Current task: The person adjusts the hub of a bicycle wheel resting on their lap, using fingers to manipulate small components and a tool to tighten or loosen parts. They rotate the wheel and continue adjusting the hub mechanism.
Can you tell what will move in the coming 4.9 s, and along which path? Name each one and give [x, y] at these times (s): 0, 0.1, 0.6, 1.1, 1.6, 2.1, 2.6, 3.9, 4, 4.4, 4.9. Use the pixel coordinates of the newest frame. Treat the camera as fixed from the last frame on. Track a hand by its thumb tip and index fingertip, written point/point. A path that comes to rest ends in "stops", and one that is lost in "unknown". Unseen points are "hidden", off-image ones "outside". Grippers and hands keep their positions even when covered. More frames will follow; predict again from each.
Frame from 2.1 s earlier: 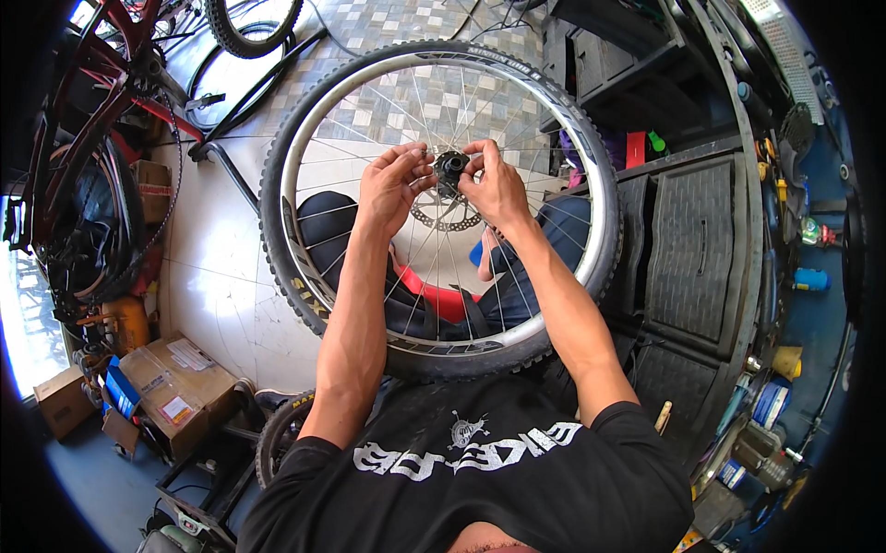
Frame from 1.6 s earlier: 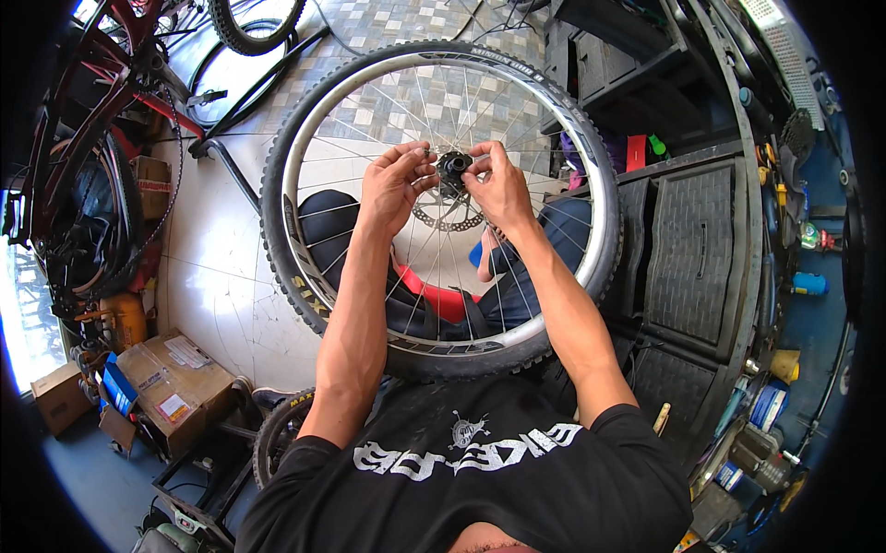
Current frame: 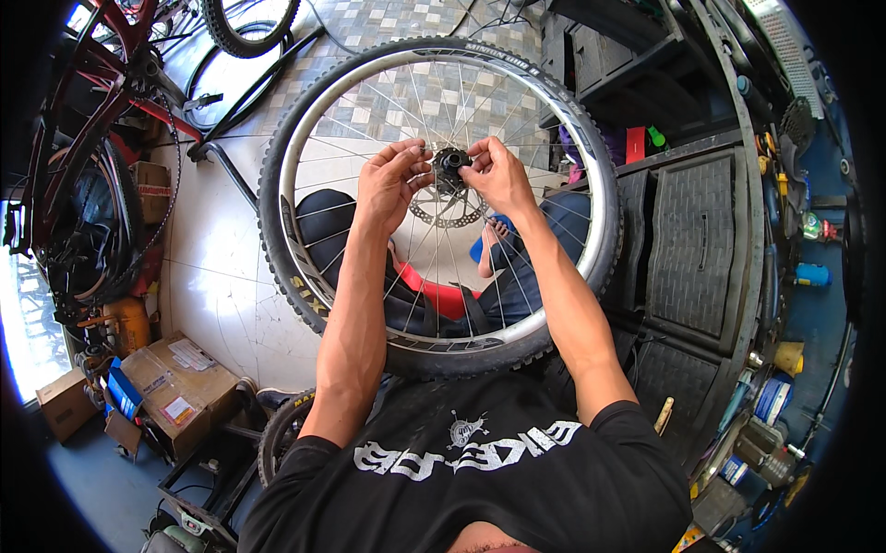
right hand: [462, 171]/[473, 154] [463, 168]/[473, 151] [469, 166]/[475, 148] [465, 166]/[474, 148] [467, 167]/[475, 149] [496, 177]/[500, 152] [496, 169]/[500, 147] [498, 163]/[498, 145] [499, 163]/[499, 146] [501, 164]/[501, 147] [495, 185]/[483, 165]

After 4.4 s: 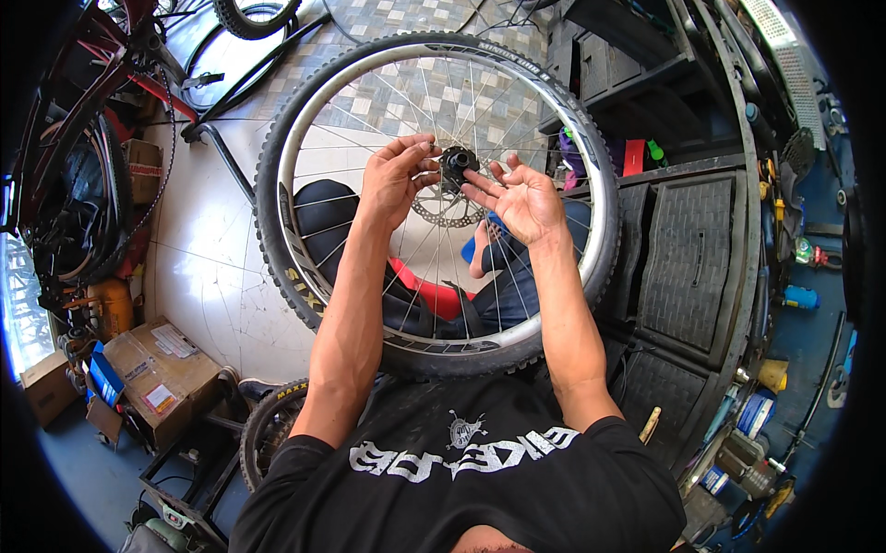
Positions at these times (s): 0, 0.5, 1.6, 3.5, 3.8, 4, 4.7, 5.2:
right hand: [507, 172]/[507, 155] [499, 192]/[488, 172] [485, 204]/[464, 177] [490, 210]/[467, 181] [489, 210]/[471, 178] [490, 211]/[473, 178] [489, 207]/[467, 178] [487, 208]/[464, 176]

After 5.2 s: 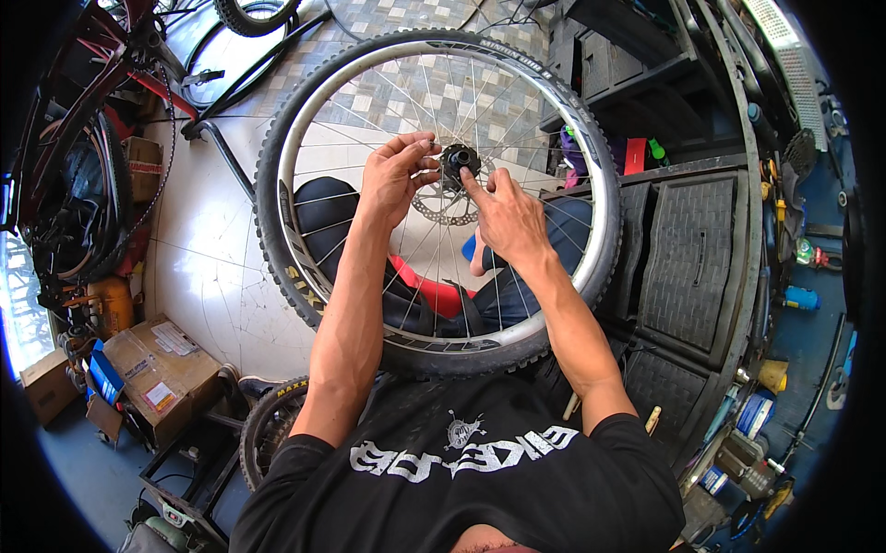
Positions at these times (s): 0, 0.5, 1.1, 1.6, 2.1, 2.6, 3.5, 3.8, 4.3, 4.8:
right hand: [488, 206]/[465, 174] [494, 206]/[473, 172] [492, 207]/[471, 174] [492, 207]/[473, 176] [492, 208]/[471, 176] [494, 205]/[481, 169] [476, 164]/[479, 118] [475, 164]/[470, 123] [470, 166]/[460, 130] [466, 164]/[461, 136]

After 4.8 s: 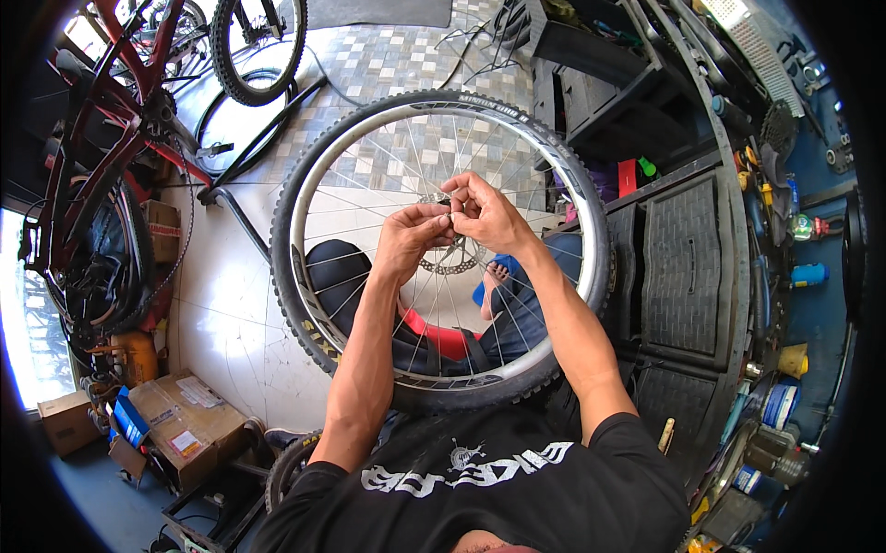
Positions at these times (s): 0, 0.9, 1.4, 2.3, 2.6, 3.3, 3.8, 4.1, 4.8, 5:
left hand: [444, 217]/[447, 210] [444, 214]/[445, 210] [437, 211]/[443, 205] [419, 203]/[423, 197] [420, 204]/[422, 196] unknown
right hand: [454, 217]/[446, 192] [456, 214]/[456, 195] [454, 215]/[461, 198] [464, 222]/[473, 209] stops

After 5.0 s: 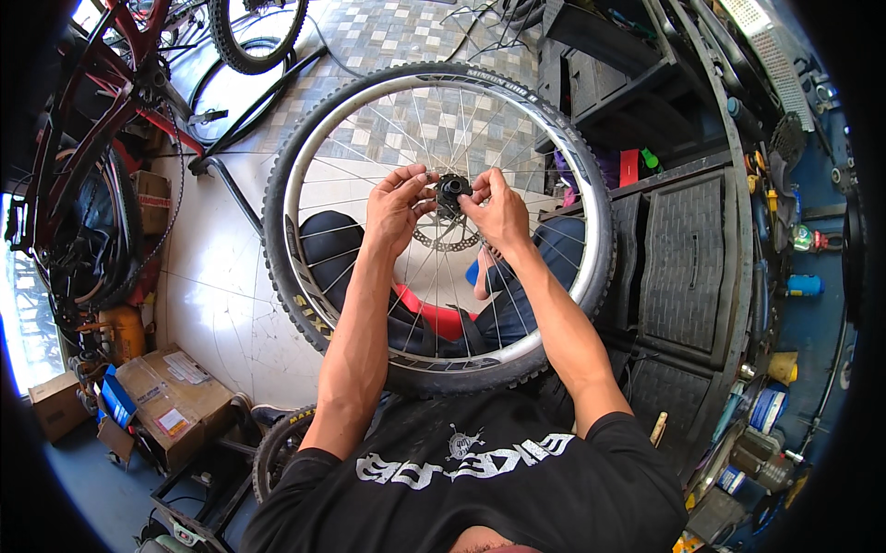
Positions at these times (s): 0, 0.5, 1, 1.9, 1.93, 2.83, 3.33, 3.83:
bicycle wheel with knobby tire and disc rotor: [440, 227] [440, 226] [444, 227] [448, 236] [448, 235] [448, 231] [449, 230] [449, 171]
right hand: [461, 200]/[479, 188] [461, 201]/[478, 187] [470, 232]/[492, 214] [470, 207]/[484, 174] [468, 205]/[480, 170] [467, 200]/[479, 165] [464, 220]/[488, 209] [520, 138]/[528, 138]

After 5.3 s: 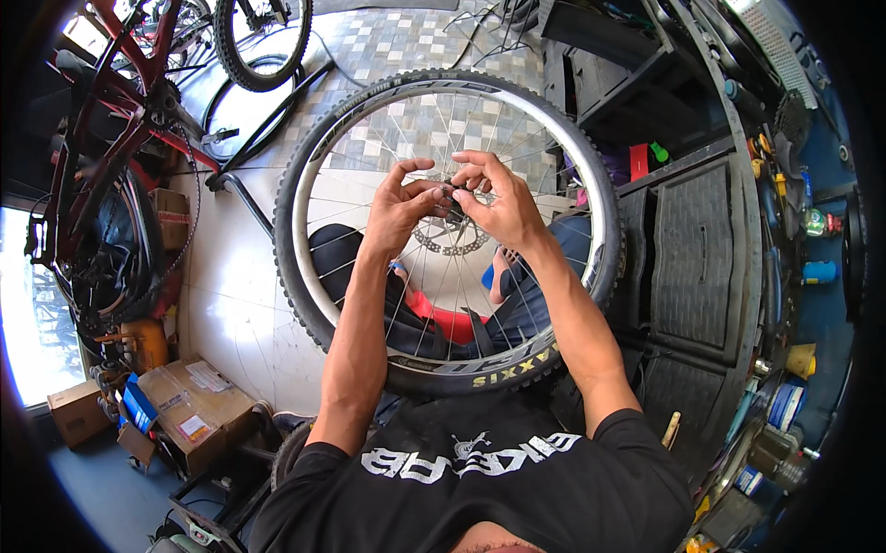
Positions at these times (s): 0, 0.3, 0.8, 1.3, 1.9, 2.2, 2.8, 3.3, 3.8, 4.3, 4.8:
left hand: [438, 189]/[430, 165] [444, 197]/[435, 171] [449, 203]/[440, 175] [447, 197]/[441, 173] [416, 178]/[408, 161] stops
right hand: [460, 195]/[458, 157] [458, 202]/[450, 161] [460, 205]/[448, 164] [457, 201]/[450, 164] [474, 201]/[480, 175] stops

